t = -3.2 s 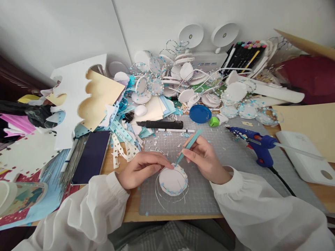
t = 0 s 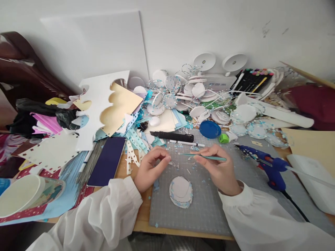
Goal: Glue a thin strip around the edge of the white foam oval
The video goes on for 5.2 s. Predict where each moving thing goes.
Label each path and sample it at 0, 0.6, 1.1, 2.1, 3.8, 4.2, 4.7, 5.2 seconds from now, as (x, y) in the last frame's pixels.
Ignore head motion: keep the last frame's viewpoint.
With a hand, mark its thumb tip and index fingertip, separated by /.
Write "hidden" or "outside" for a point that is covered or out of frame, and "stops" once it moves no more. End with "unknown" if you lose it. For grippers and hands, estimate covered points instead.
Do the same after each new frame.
teal tweezers: (208, 157) (203, 162) (204, 162) (209, 160) (158, 181) (160, 185) stops
blue hot glue gun: (269, 164) (269, 164) (269, 164) (269, 164) hidden (229, 147) (215, 156) (215, 156)
left hand: (172, 156)/(171, 163) (179, 163)/(181, 167) (178, 163)/(182, 166) (178, 162)/(181, 167) (173, 158)/(166, 173) (176, 163)/(167, 177) (178, 166)/(169, 181) (180, 166)/(169, 181)
right hand: (195, 156)/(205, 158) (194, 163)/(203, 163) (195, 163)/(203, 164) (199, 159)/(208, 161) unknown

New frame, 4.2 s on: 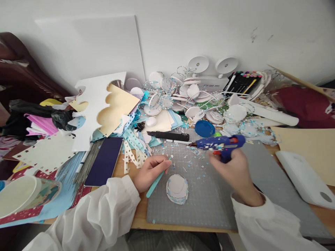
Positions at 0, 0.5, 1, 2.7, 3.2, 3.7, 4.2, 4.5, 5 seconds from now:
teal tweezers: (157, 182) (157, 184) (157, 184) (159, 181) (160, 183) (159, 182) (168, 180) (210, 148) (207, 143)
blue hot glue gun: (221, 145) (209, 153) (208, 154) (256, 160) stops
left hand: (172, 161)/(164, 174) (174, 163)/(165, 178) (175, 163)/(165, 178) (172, 160)/(166, 175) (172, 161)/(169, 176) (168, 157)/(165, 169) (168, 155)/(161, 171) (171, 162)/(177, 162) (178, 183)/(179, 174)
right hand: (211, 153)/(219, 159) (203, 160)/(209, 166) (204, 161)/(208, 166) unknown

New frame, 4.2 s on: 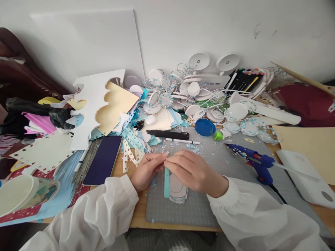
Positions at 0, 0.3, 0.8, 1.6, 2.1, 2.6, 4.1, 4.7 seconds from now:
white foam oval with blue trim and wire loops: (178, 191) (178, 191) (180, 186) (178, 171) (177, 171) (177, 172) (178, 179) (177, 185)
teal tweezers: (167, 179) (211, 147) (207, 143) (205, 152) (203, 151) (202, 152) (214, 145) (196, 153)
left hand: (167, 154)/(160, 170) (171, 162)/(176, 161) (177, 182)/(179, 173) (177, 169)/(172, 166) (178, 169)/(172, 165) (177, 169)/(173, 165) (179, 176)/(174, 162) (180, 178)/(176, 178)
right hand: (171, 166)/(165, 167) (196, 151)/(197, 148) (196, 147)/(199, 148) (193, 157)/(194, 155) (191, 158)/(193, 156) (191, 159)/(193, 156) (202, 143)/(208, 143) (186, 152)/(188, 153)

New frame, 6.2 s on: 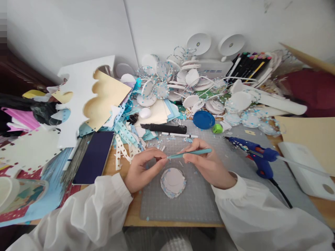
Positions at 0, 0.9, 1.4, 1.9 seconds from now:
teal tweezers: (191, 153) (199, 150) (194, 156) (194, 151)
right hand: (184, 155)/(191, 155) (195, 149)/(201, 152) (185, 158)/(191, 157) (189, 152)/(195, 153)

